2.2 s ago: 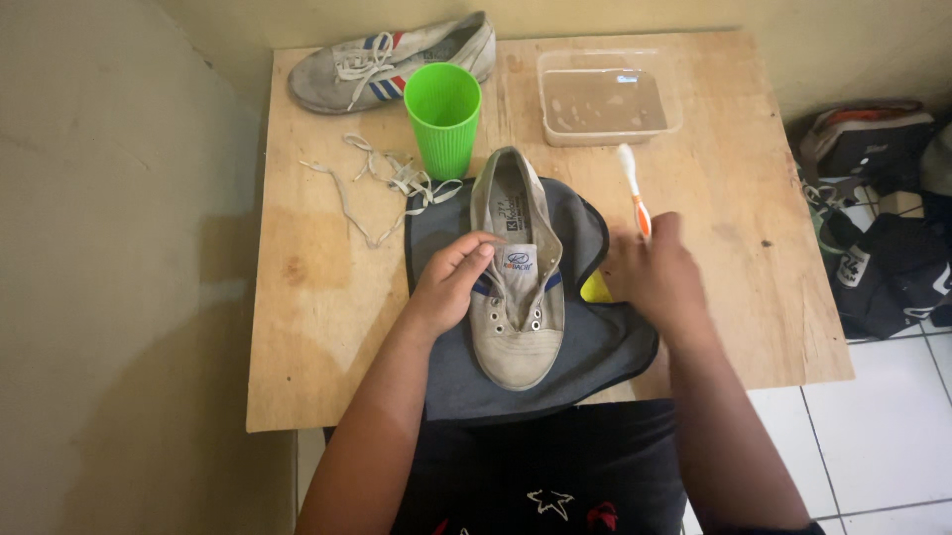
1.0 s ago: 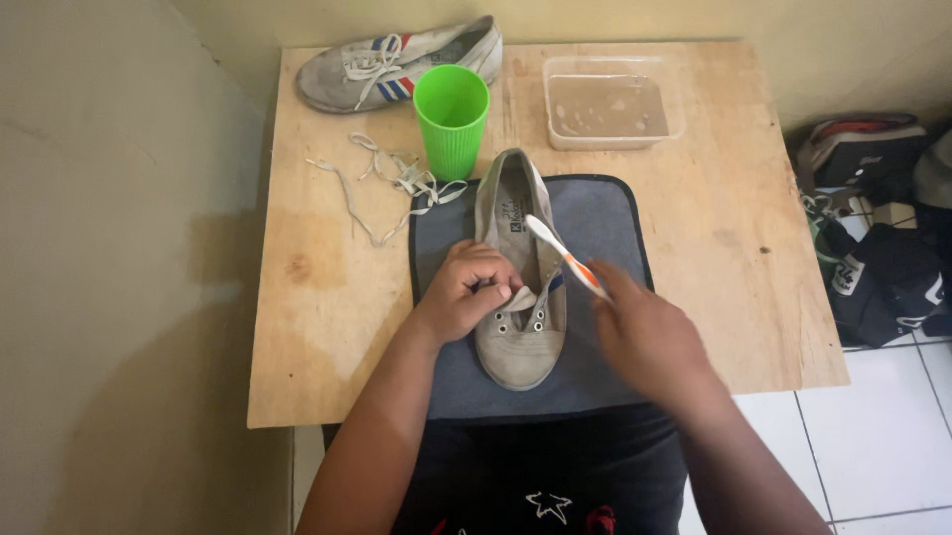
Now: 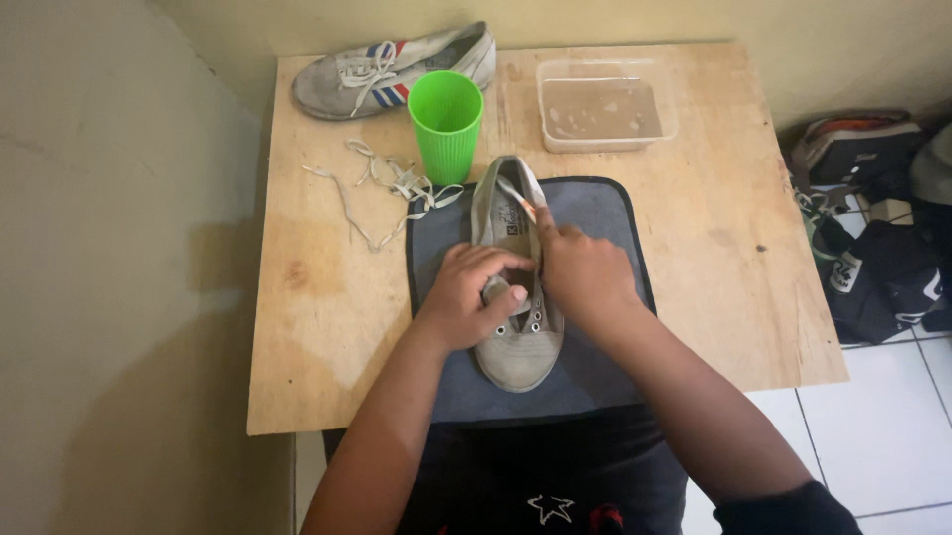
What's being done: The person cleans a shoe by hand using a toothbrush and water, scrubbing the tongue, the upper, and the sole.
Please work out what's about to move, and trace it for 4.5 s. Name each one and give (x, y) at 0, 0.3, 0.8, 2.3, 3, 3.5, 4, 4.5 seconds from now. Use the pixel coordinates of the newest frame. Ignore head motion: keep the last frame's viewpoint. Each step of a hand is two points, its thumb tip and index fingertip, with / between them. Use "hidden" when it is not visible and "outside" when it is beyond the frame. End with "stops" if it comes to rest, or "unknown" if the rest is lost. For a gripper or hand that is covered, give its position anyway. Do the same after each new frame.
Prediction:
unlaced grey sneaker: (516, 278) (516, 273) (519, 271) (518, 270) (519, 270) (515, 271) (515, 271) (522, 298)
orange and white toothbrush: (531, 211) (567, 233) (565, 251) (545, 290) (548, 295) (534, 236) (542, 213) (608, 198)
left hand: (528, 291)/(527, 269) (544, 325)/(547, 288) (561, 366)/(548, 297) (562, 368)/(540, 313) (558, 365)/(544, 310) (558, 363)/(546, 311) (548, 376)/(547, 308) (535, 380)/(544, 370)
right hand: (547, 257)/(545, 215) (601, 268)/(577, 235) (603, 294)/(579, 253) (596, 318)/(556, 290) (597, 337)/(562, 303) (567, 280)/(543, 239) (562, 249)/(551, 214) (585, 238)/(596, 227)

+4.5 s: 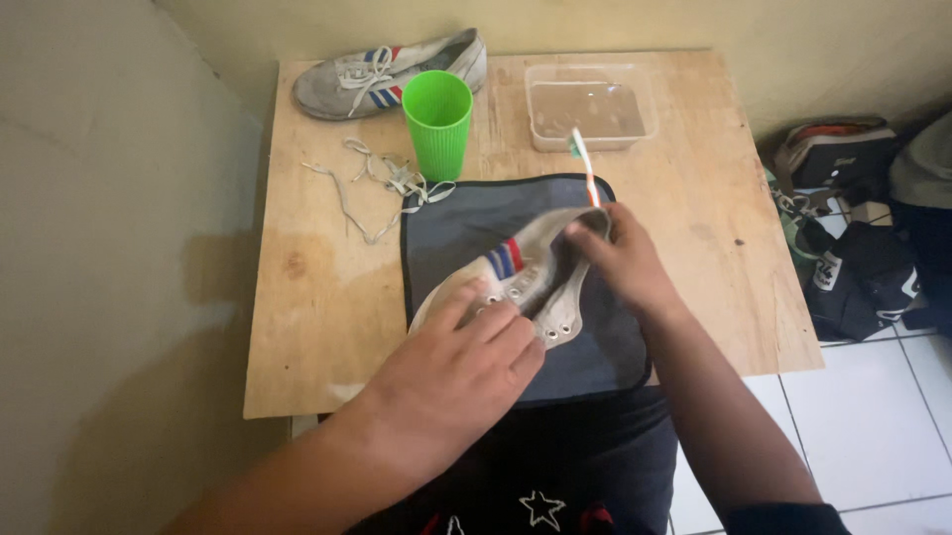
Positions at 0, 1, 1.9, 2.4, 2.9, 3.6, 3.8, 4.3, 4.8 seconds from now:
unlaced grey sneaker: (509, 282) (407, 215) (422, 208) (441, 221) (447, 225) (398, 230) (411, 221) (425, 223) (425, 222)
orange and white toothbrush: (592, 190) (526, 260) (491, 302) (509, 303) (491, 300) (452, 101) (444, 95) hidden hidden
left hand: (519, 353)/(527, 343) (388, 275)/(398, 177) (407, 268)/(423, 215) (435, 281)/(439, 192) (432, 287)/(442, 189) (404, 278)/(400, 188) (385, 284)/(380, 199) (381, 293)/(374, 211) (418, 251)/(405, 175)
right hand: (571, 229)/(582, 220) (516, 299)/(520, 301) (517, 321)/(506, 313) (539, 322)/(534, 318) (520, 330)/(509, 299) (486, 122)/(481, 104) (476, 99)/(469, 89) (475, 74)/(477, 75) (481, 89)/(475, 93)

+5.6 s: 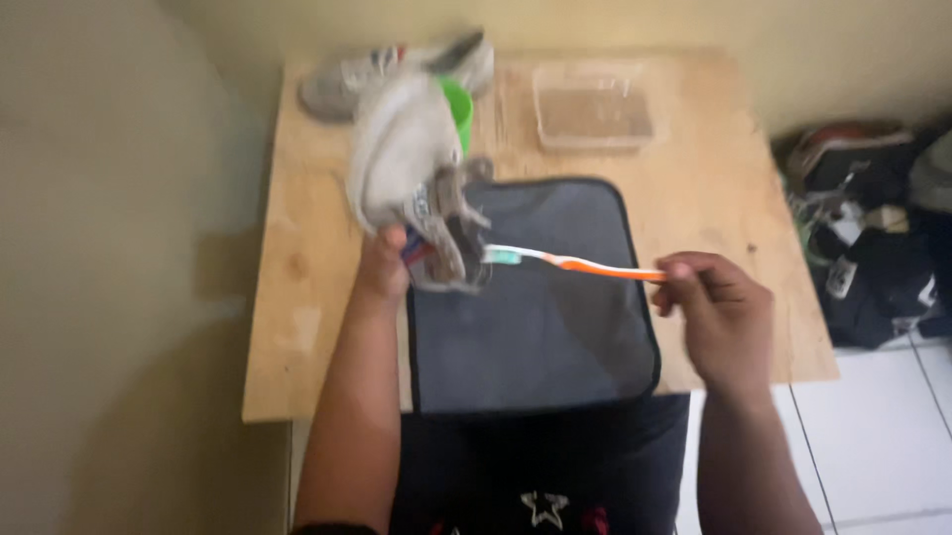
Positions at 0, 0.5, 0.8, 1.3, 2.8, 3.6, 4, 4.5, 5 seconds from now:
unlaced grey sneaker: (416, 181) (437, 195) (437, 198) (452, 201) (474, 207) (463, 207) stops
orange and white toothbrush: (577, 263) (501, 289) (499, 278) (514, 300) (511, 287) (507, 313) (515, 313) (506, 301) (505, 314)
left hand: (405, 212)/(427, 194) (445, 243)/(428, 175) (439, 242)/(426, 170) (446, 244)/(438, 169) (470, 248)/(472, 186) (460, 254)/(461, 186) (444, 257)/(461, 185) (463, 256)/(470, 187) (461, 257)/(468, 191)
right hand: (676, 260)/(663, 260) (519, 306)/(508, 287) (535, 304)/(511, 282) (546, 317)/(532, 309) (541, 307)/(538, 302) (534, 333)/(533, 331) (542, 337)/(534, 317) (528, 321)/(529, 318) (529, 333)/(528, 327)

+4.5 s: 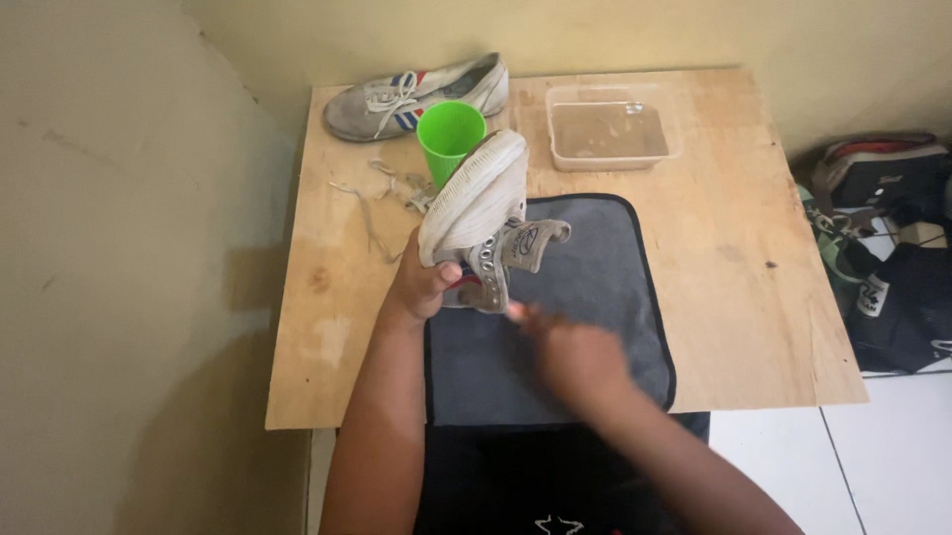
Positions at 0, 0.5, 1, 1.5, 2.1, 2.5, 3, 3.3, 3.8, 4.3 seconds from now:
unlaced grey sneaker: (478, 220) (475, 220) (483, 220) (474, 222) (474, 225) (472, 221) (466, 213) (454, 213) stops
orange and white toothbrush: (516, 311) (514, 324) (519, 302) (511, 327) (512, 326) (534, 306) (657, 192) (646, 134) (687, 75) (707, 124)
left hand: (473, 264)/(482, 196) (471, 265)/(480, 201) (477, 267)/(483, 205) (463, 266)/(477, 203) (458, 277)/(472, 207) (465, 278)/(469, 201) (449, 267)/(460, 196) (438, 266)/(452, 195) (438, 265)/(449, 198) (439, 259)/(431, 190)
right hand: (537, 331)/(538, 328) (538, 344)/(537, 337) (541, 322)/(541, 314) (543, 351)/(540, 342) (536, 348)/(530, 327) (566, 327)/(566, 320) (687, 226)/(678, 204) (687, 160)/(674, 162) (712, 108)/(705, 92) (718, 172)/(715, 165)

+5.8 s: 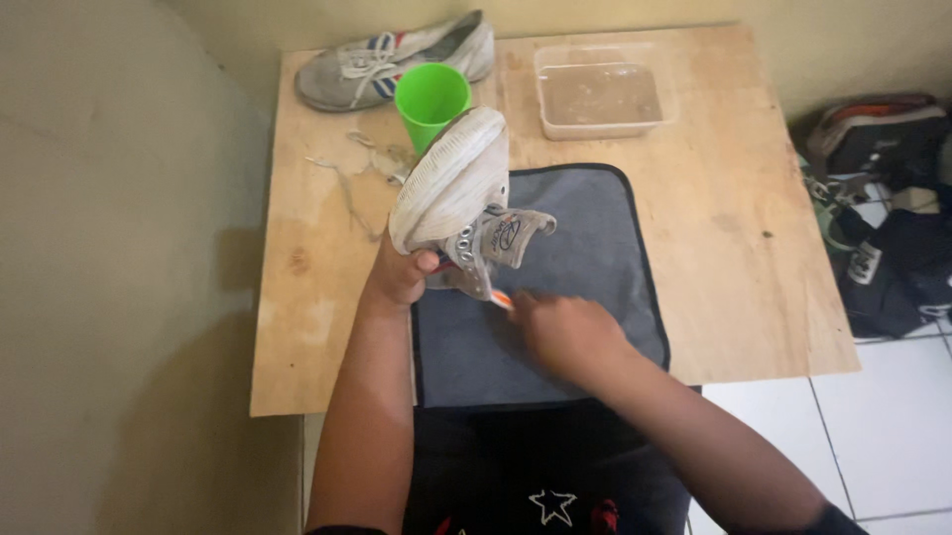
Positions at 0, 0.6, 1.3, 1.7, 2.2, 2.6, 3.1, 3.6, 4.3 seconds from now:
unlaced grey sneaker: (457, 202) (455, 198) (464, 201) (463, 199) (460, 201) (458, 196) (441, 183) (430, 167) (433, 171)
orange and white toothbrush: (503, 300) (507, 279) (516, 280) (507, 288) (528, 287) (510, 273) (504, 304) (501, 289) (500, 286)
left hand: (445, 259)/(451, 172) (442, 258)/(441, 173) (449, 259)/(456, 177) (450, 256)/(453, 174) (447, 262)/(451, 176) (452, 253)/(447, 161) (428, 230)/(426, 156) (408, 216)/(421, 175) (415, 216)/(418, 161)
right hand: (526, 319)/(531, 320) (537, 300)/(541, 303) (544, 301)/(550, 302) (542, 316)/(535, 295) (566, 311)/(553, 302) (543, 294)/(538, 281) (538, 333)/(524, 309) (539, 322)/(524, 289) (537, 317)/(522, 290)

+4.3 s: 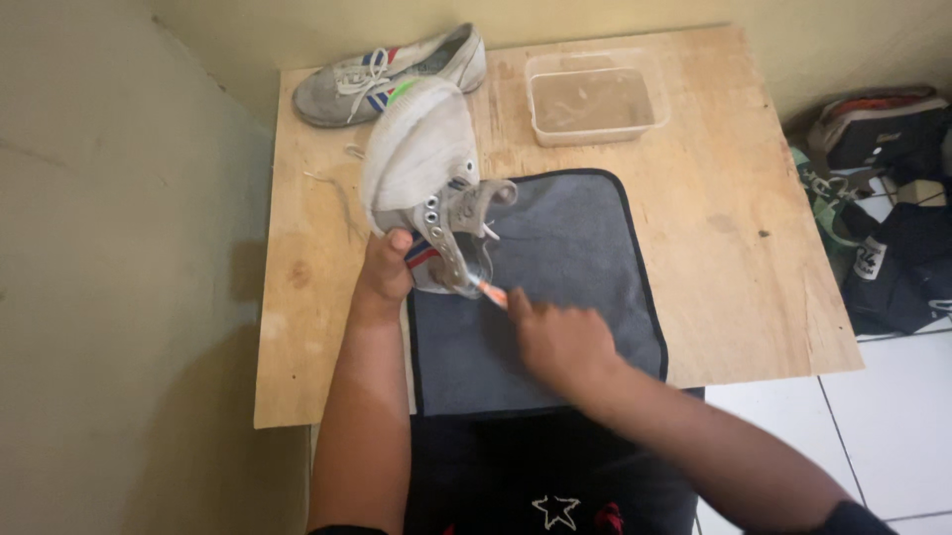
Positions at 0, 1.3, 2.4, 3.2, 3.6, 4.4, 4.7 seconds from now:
unlaced grey sneaker: (427, 183) (409, 206) (452, 192) (470, 199) (463, 203) stops
orange and white toothbrush: (495, 294) (477, 317) (509, 291) (501, 298) (494, 301) (489, 309) (489, 309)
left hand: (410, 227)/(413, 173) (384, 246)/(408, 194) (451, 235)/(443, 157) (467, 241)/(467, 173) (462, 247)/(461, 178) (458, 250)/(457, 179) (450, 253)/(461, 184)
right hand: (532, 323)/(518, 297) (494, 332)/(476, 320) (559, 318)/(529, 296) (529, 319)/(504, 295) (530, 333)/(504, 303) (530, 338)/(498, 307) (521, 330)/(501, 304)

